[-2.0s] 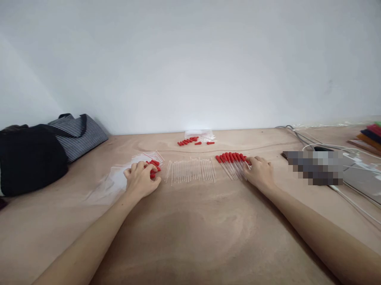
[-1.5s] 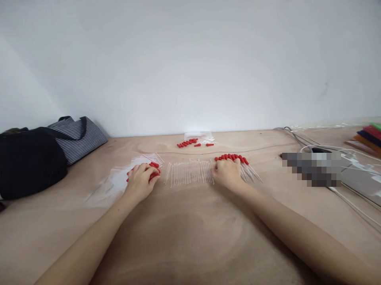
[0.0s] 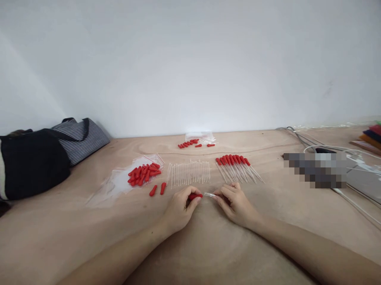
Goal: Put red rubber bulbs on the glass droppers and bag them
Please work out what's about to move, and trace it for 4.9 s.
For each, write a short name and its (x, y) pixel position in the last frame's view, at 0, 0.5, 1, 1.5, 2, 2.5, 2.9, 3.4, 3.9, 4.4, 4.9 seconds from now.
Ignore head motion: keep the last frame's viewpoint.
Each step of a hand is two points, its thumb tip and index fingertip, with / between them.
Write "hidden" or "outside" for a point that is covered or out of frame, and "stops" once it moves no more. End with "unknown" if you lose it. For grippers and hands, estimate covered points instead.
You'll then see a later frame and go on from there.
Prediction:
red rubber bulb: (196, 196) (196, 195) (194, 200) (194, 202) (195, 200) (195, 201) (194, 197) (249, 157) (249, 160) (261, 162) (261, 162)
clear glass dropper tube: (211, 196) (209, 196) (208, 200) (207, 200) (207, 200) (207, 201) (208, 197) (255, 165) (255, 170) (256, 173) (256, 173)
left hand: (199, 198)/(201, 198) (200, 197)/(201, 195) (202, 203)/(202, 200) (203, 204)/(203, 202) (199, 205)/(201, 199) (202, 205)/(204, 201) (200, 200)/(201, 194) (173, 181)/(172, 177) (169, 181)/(165, 182) (170, 184)/(161, 183) (166, 183)/(160, 188)
right hand: (216, 198)/(214, 201) (214, 199)/(207, 199) (215, 200)/(207, 203) (213, 202)/(205, 203) (211, 201)/(205, 203) (211, 201)/(205, 203) (215, 199)/(211, 200) (256, 168)/(255, 173) (255, 171)/(255, 176) (223, 173)/(223, 174) (234, 165)/(235, 164)

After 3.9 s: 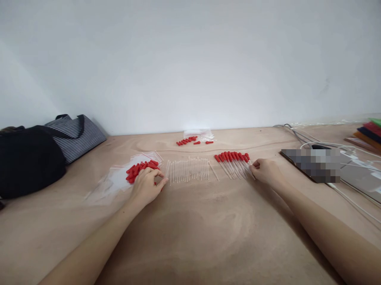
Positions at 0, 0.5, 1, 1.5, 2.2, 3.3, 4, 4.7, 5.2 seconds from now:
red rubber bulb: (247, 157) (259, 159) (259, 159) (270, 160) (249, 158) (246, 157) stops
red rubber bulb: (162, 183) (162, 181) hidden hidden (156, 180) (186, 186) (189, 190) stops
clear glass dropper tube: (214, 171) (214, 171) (209, 170) (209, 170) (209, 170) (210, 168) (206, 187) (204, 185) (203, 189)
left hand: (167, 179)/(163, 179) (168, 181)/(159, 180) (164, 180)/(158, 185) (159, 174)/(155, 179) (164, 175)/(161, 178) (189, 190)/(189, 187) (191, 191)/(195, 191) (196, 189)/(197, 186) (197, 191)/(197, 188)
right hand: (253, 168)/(252, 172) (221, 170)/(221, 171) (232, 161)/(233, 161) (262, 166)/(265, 162) (243, 159)/(245, 158) (211, 165)/(215, 167) (213, 190)/(205, 188) (209, 190)/(201, 189) (211, 191)/(201, 190)

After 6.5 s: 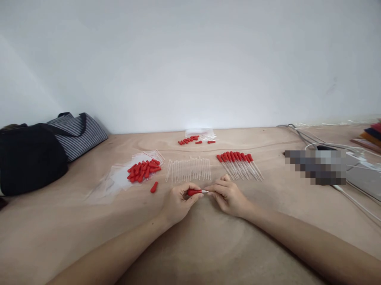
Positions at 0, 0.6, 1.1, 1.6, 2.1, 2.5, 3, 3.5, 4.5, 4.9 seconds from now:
red rubber bulb: (195, 192) (215, 160) stops
clear glass dropper tube: (207, 192) (224, 164) (223, 165) stops
red rubber bulb: (154, 187) (154, 187) (154, 187) (154, 187) (155, 184) (193, 191) (197, 189) stops
clear glass dropper tube: hidden (209, 170) (209, 170) (209, 170) (209, 167) (209, 184) (205, 189) stops
left hand: (200, 195)/(200, 193) (198, 205)/(200, 184) (200, 210)/(203, 188) (182, 190)/(183, 181) (156, 183)/(154, 187) (193, 193)/(196, 190) (198, 191)/(200, 190) stops
right hand: (211, 193)/(203, 192) (228, 170)/(221, 168) (229, 168)/(225, 168) (214, 165)/(216, 168) (211, 161)/(213, 166) (215, 182)/(212, 184) (210, 192)/(206, 192) stops

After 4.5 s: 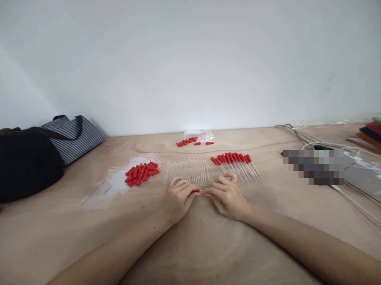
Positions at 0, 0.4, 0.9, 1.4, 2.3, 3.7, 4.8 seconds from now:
red rubber bulb: (196, 192) (196, 192) (196, 193) (196, 194) (193, 194) (190, 193) (218, 160)
left hand: (199, 192)/(199, 194) (198, 191)/(199, 194) (197, 193)/(199, 196) (199, 194)/(202, 195) (201, 198)/(199, 194) (198, 194)/(195, 194) (158, 175)/(158, 171)
right hand: (210, 194)/(206, 194) (209, 195)/(205, 195) (210, 194)/(205, 197) (212, 194)/(206, 196) (209, 191)/(205, 192) (209, 192)/(206, 194) (224, 161)/(226, 166)

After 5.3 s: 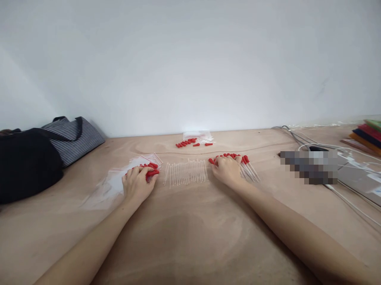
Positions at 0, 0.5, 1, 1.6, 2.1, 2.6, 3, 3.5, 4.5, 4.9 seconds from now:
red rubber bulb: (152, 173) (155, 171) (196, 203) (193, 189) (192, 190) (192, 193) (193, 195) (191, 193) (191, 185) (213, 158)
clear glass dropper tube: (206, 172) (204, 168) (215, 178) (205, 189) (204, 189) (203, 192) (204, 194) (204, 192) (204, 187) (218, 166)
left hand: (156, 174)/(153, 171) (156, 171)/(158, 170) (190, 201)/(200, 203) (193, 192)/(197, 190) (196, 192)/(198, 190) (198, 192)/(198, 193) (199, 195)/(200, 197) (199, 195)/(198, 192) (194, 191)/(192, 181) (165, 175)/(162, 170)
right hand: (214, 163)/(217, 167) (207, 167)/(207, 169) (219, 176)/(218, 178) (215, 192)/(206, 190) (212, 195)/(204, 192) (211, 196)/(204, 194) (215, 194)/(204, 194) (213, 191)/(205, 191) (214, 187)/(209, 188) (220, 167)/(218, 167)

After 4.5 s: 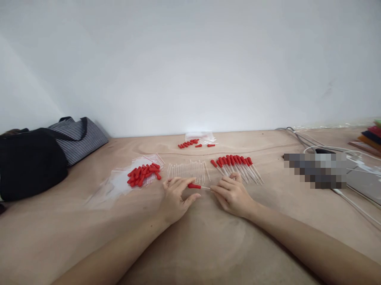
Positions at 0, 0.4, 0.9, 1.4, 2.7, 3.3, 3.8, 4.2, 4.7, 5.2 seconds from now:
red rubber bulb: (194, 186) (216, 160) stops
clear glass dropper tube: (207, 188) (221, 168) hidden hidden (223, 173) (223, 173) (223, 173) (223, 173) hidden hidden
red rubber bulb: (158, 177) (158, 177) (158, 175) (156, 176) (197, 193) (196, 196) (197, 199) (196, 199) (217, 159) (225, 160)
clear glass dropper tube: (207, 172) (207, 172) (207, 172) (205, 170) (209, 194) (208, 198) (209, 199) (208, 198) (226, 170) (231, 169)
left hand: (197, 192)/(195, 182) (168, 176)/(164, 170) (163, 175)/(160, 175) (161, 173)/(158, 176) (199, 195)/(201, 194) (200, 196)/(202, 198) (204, 201)/(204, 201) (204, 200)/(203, 199) (182, 182)/(181, 175) (161, 176)/(157, 170)
right hand: (216, 189)/(212, 189) (223, 169)/(221, 168) (221, 170)/(222, 167) (208, 169)/(208, 171) (216, 198)/(210, 199) (216, 202)/(209, 201) (218, 201)/(210, 202) (216, 200)/(209, 200) (230, 173)/(229, 176) (230, 170)/(231, 166)

